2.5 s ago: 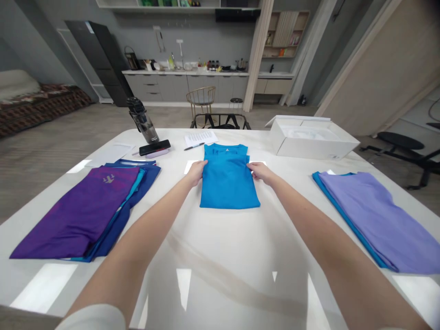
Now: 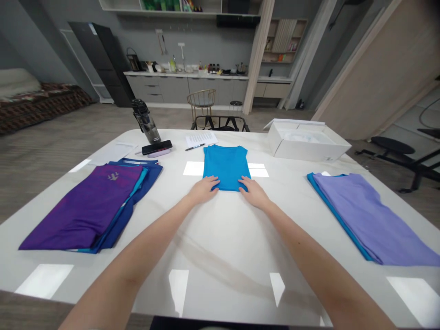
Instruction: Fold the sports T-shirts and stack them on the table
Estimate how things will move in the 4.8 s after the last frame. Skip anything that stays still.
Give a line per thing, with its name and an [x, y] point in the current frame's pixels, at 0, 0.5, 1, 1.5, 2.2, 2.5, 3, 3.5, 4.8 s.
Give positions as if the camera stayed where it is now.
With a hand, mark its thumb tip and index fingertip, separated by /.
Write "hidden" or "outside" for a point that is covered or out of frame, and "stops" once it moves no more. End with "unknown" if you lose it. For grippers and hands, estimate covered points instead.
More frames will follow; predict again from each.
plain bright blue T-shirt: [226, 168] [227, 197] [228, 224] [227, 217] [259, 229] outside outside [380, 226] [387, 216]
left hand: [218, 189]/[221, 182] [206, 221]/[212, 220] [212, 211]/[213, 207] [208, 185]/[205, 176] [248, 180]/[249, 179] [388, 198]/[380, 192] outside unknown
right hand: [239, 187]/[237, 180] [251, 219]/[247, 222] [246, 211]/[245, 208] [240, 183]/[245, 175] [294, 194]/[290, 190] outside unknown

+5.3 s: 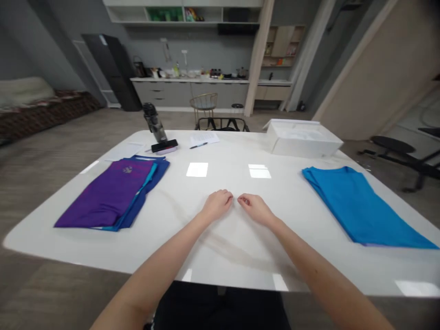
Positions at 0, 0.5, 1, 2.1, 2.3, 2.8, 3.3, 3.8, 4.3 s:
purple sports T-shirt with pink-striped sleeve: [107, 194] [88, 191] [86, 188] [229, 188] [235, 190] [236, 204] [233, 201] [228, 196] [231, 201]
left hand: [231, 199]/[233, 200] [128, 185]/[130, 181] [125, 182]/[129, 184] [232, 187]/[233, 186] [238, 189]/[242, 191] [242, 184]/[242, 184] unknown
right hand: [239, 201]/[237, 203] [142, 185]/[142, 184] [145, 183]/[144, 180] [249, 192]/[249, 189] [243, 200]/[242, 199] [249, 183]/[249, 185] [237, 174]/[242, 162] [235, 159]/[234, 156] [232, 172]/[234, 166]

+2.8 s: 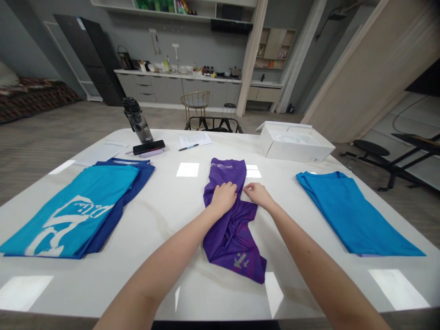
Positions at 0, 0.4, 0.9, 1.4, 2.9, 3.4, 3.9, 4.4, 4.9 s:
purple sports T-shirt with pink-striped sleeve: [231, 218] [228, 216] [223, 212] [225, 214] [224, 211] [222, 211] [231, 202] [231, 200] [229, 188]
right hand: [244, 190]/[244, 192] [231, 179]/[237, 166] [229, 164]/[228, 161] [226, 177]/[228, 170] [222, 175]/[223, 176] [212, 173]/[216, 176] [281, 184]/[285, 187] [238, 174]/[238, 171] [229, 163]/[233, 158]

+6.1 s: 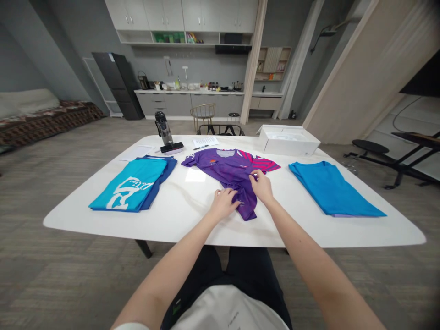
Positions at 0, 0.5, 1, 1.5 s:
purple sports T-shirt with pink-striped sleeve: [234, 174] [224, 183] [220, 193] [223, 192]
left hand: [239, 202]/[238, 193] [206, 216]/[214, 212] [179, 225]/[189, 225] [201, 230]/[209, 222]
right hand: [249, 176]/[249, 175] [230, 220]/[230, 211] [253, 222]/[252, 222] [267, 229]/[262, 224]

